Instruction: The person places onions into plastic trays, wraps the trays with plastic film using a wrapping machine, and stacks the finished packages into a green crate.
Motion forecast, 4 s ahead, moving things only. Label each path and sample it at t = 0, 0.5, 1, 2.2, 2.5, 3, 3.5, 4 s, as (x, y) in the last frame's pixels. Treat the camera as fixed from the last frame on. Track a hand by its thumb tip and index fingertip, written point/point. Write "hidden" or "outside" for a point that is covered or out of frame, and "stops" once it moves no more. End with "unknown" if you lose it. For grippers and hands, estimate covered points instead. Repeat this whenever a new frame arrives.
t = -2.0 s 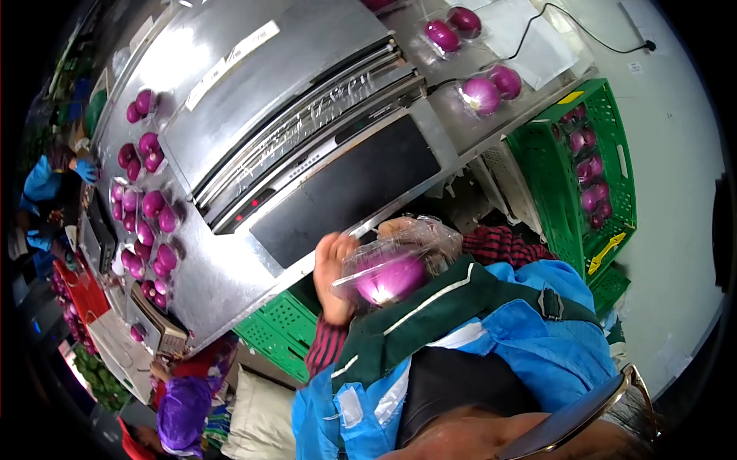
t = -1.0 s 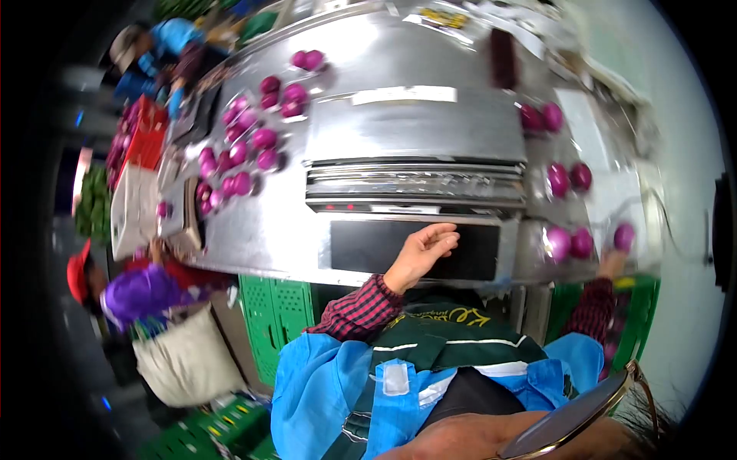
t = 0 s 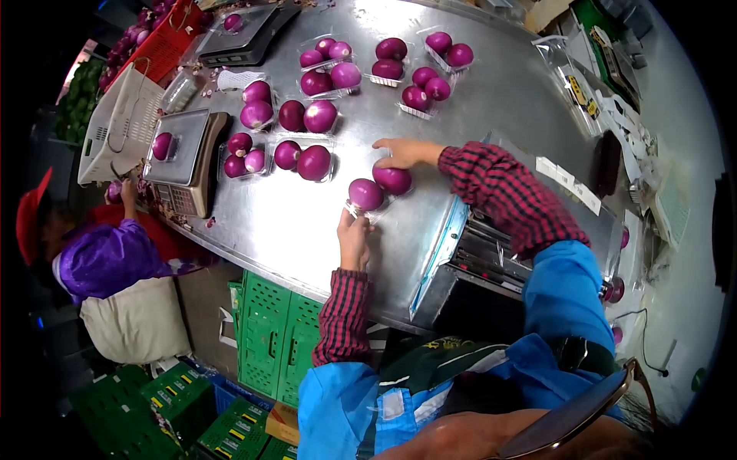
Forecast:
clear tray with two magenta onions: (379, 187) (564, 218) (580, 242) (574, 230) (589, 267) (533, 332) (521, 359) (483, 370)
clear plastic wrapping film: (489, 247) (489, 247) (511, 249) (531, 195) (521, 244) (483, 309) (481, 340) (459, 357)
left hand: (365, 218)/(357, 200) (536, 241)/(538, 201) (517, 262)/(510, 249) (576, 180)/(562, 176) (576, 236)/(570, 241) (521, 298)/(511, 308) (465, 348)/(466, 359) (479, 368)/(481, 361)
right hand: (377, 168)/(376, 147) (595, 217)/(595, 198) (596, 292)/(601, 296) (607, 211)/(600, 203) (610, 265)/(597, 254) (567, 330)/(547, 325) (574, 355)/(567, 355) (509, 375)/(499, 365)

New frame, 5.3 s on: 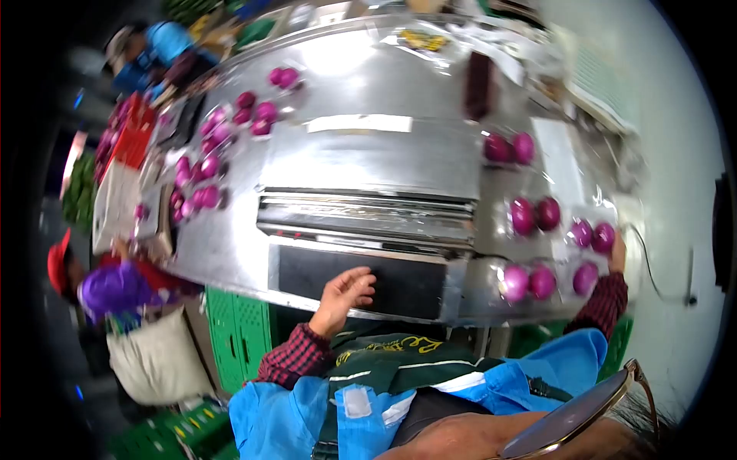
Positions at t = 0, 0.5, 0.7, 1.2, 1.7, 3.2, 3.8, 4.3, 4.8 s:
clear tray with two magenta onions: (592, 236) (597, 240) (599, 242) (604, 247) stops
clear tray with three red onions: (264, 118) (264, 118) (265, 114) (299, 110) (325, 119) (344, 167) (329, 301) (332, 326) (322, 363)
clear plastic wrapping film: (366, 219) (366, 219) (366, 219) (366, 219) (366, 219) (361, 176) (342, 299) (345, 327) (322, 344)
left hand: (363, 281)/(368, 272) (234, 155)/(242, 156) (243, 129)/(247, 129) (269, 108)/(272, 106) (266, 139)/(276, 115) (296, 141)/(317, 130) (292, 276)/(307, 287) (272, 309)/(272, 324) (314, 348)/(328, 337)
right hand: (616, 234)/(613, 229) (424, 66)/(423, 65) (287, 86)/(292, 90) (309, 93)/(312, 96) (338, 78)/(340, 78) (374, 141)/(376, 142) (368, 299)/(368, 306) (412, 337)/(406, 345) (336, 370)/(331, 360)

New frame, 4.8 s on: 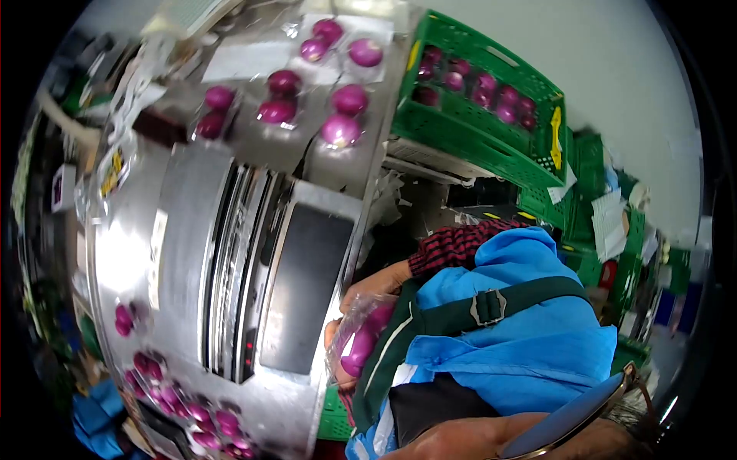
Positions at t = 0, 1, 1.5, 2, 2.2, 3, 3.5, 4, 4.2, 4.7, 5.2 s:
clear tray with three red onions: (363, 337) (459, 116) hidden hidden hidden hidden hidden hidden hidden hidden hidden
clear tray with pale and dark onions: hidden hidden (251, 455) (261, 444) (257, 442) (156, 320) (160, 299) (160, 299) (159, 303) (266, 349) (313, 336)
clear plastic wrapping film: (359, 331) (235, 280) (235, 280) (235, 280) (235, 280) (235, 280) (240, 286) (131, 275) (196, 265) (292, 318) (327, 314)
left hand: (351, 341)/(345, 325) (392, 187)/(384, 181) (311, 313)/(305, 302) (257, 450)/(259, 446) (257, 432)/(259, 433) (182, 345)/(160, 331) (219, 372)/(203, 365) (100, 384)/(100, 366) (136, 317)/(145, 305) (244, 378)/(260, 363) (305, 396)/(316, 388)
right hand: (362, 325)/(353, 328) (475, 103)/(462, 104) (455, 69)/(452, 63) (268, 429)/(254, 416) (264, 424)/(238, 414) (170, 296)/(146, 267) (214, 245)/(214, 240) (67, 247)/(65, 247) (142, 246)/(146, 242) (242, 306)/(264, 301) (325, 262)/(339, 272)

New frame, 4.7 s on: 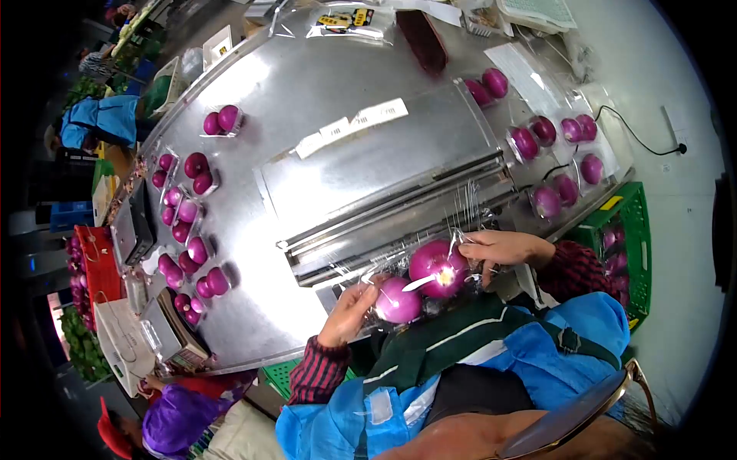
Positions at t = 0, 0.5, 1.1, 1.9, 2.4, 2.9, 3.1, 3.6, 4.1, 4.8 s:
clear tray with pale and dark onions: (419, 283) (431, 300) (445, 329) (612, 272) (592, 285) hidden hidden hidden hidden hidden
clear tray with two dark red onions: (212, 283) (212, 283) (212, 283) (212, 283) (212, 283) (212, 283) (212, 283) (222, 284) (229, 234) (372, 171)
clear plastic wrapping film: (419, 274) (430, 292) (440, 322) (393, 210) stops
left hand: (371, 285)/(384, 284) (371, 332)/(384, 333) (433, 338)/(435, 324) (582, 271)/(572, 247) (535, 266)/(527, 250) (267, 310)/(258, 303) (211, 313)/(213, 314) (225, 315)/(216, 306) (227, 291)/(207, 264) (326, 259)/(310, 251)
right hand: (459, 248)/(453, 255) (495, 268)/(491, 280) (466, 323)/(451, 318) (627, 281)/(620, 267) (602, 291)/(594, 288) (639, 225)/(640, 218) (486, 122)/(477, 109) (206, 284)/(202, 260) (224, 251)/(205, 205) (460, 206)/(470, 199)

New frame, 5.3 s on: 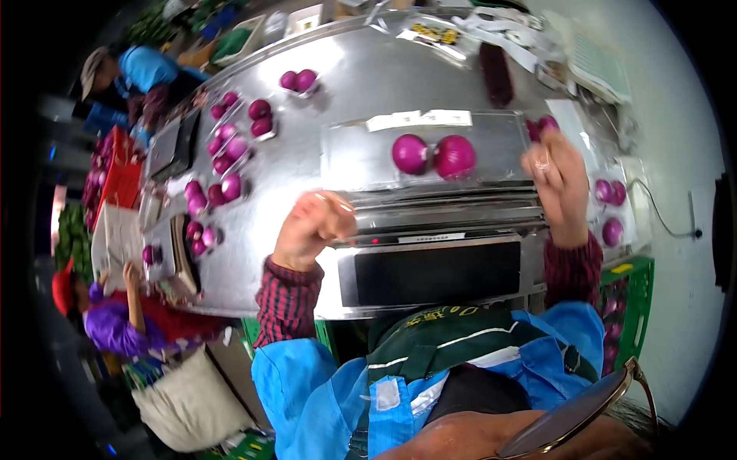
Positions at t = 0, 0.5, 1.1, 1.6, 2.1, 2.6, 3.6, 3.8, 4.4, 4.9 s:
clear tray with two dark red onions: (433, 156) (436, 164) (437, 277) (434, 296) (441, 318) (462, 340) (585, 147) stops
clear tray with dark and bright onions: (225, 190) (225, 190) (225, 190) (225, 190) (225, 190) (225, 190) (225, 190) (225, 190) (228, 187) (253, 216)
clear plastic wrapping film: (438, 190) (444, 171) (456, 262) (440, 292) (436, 313) (439, 329) (437, 213) stops
left hand: (323, 207)/(343, 213) (397, 144)/(404, 138) (401, 265)/(406, 281) (366, 311)/(379, 321) (430, 325)/(431, 319) (443, 339)/(451, 324) (423, 232)/(417, 221) (296, 230)/(297, 226) (213, 207)/(215, 206) (249, 243)/(241, 237)
right hand: (553, 150)/(535, 131) (471, 148)/(460, 138) (477, 256)/(466, 260) (509, 275)/(502, 286) (446, 320)/(435, 317) (488, 324)/(466, 320) (604, 152)/(599, 153) (603, 133)/(603, 128) (270, 152)/(273, 153) (251, 185)/(258, 191)

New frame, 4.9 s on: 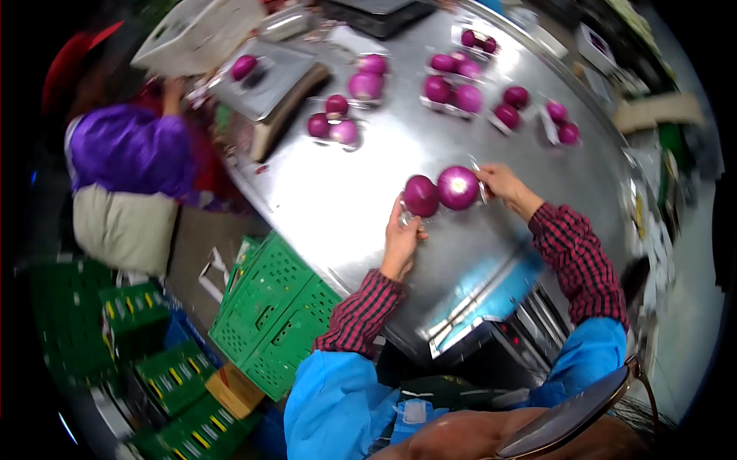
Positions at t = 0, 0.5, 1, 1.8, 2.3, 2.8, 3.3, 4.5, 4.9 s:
clear tray with dark and bright onions: (440, 192) (599, 326) (600, 335) (600, 330) (533, 399) (507, 400) (475, 403) (630, 337) (624, 313)
clear plastic wrapping film: (540, 336) (540, 336) (540, 330) (570, 294) (500, 373) (481, 381) (456, 386) (534, 328) (534, 328)
left hand: (421, 221)/(406, 196) (583, 334)/(595, 309) (557, 343)/(557, 327) (616, 293)/(607, 293) (550, 377)/(536, 376) (491, 395)/(486, 402) (481, 416)/(484, 412) (563, 402)/(562, 384) (461, 331)/(451, 318)
right hand: (477, 170)/(475, 182) (619, 339)/(613, 335) (585, 380)/(587, 381) (623, 332)/(620, 324) (573, 409)/(555, 405) (545, 419)/(536, 421) (492, 419)/(487, 416) (623, 354)/(637, 352) (638, 315)/(641, 312)

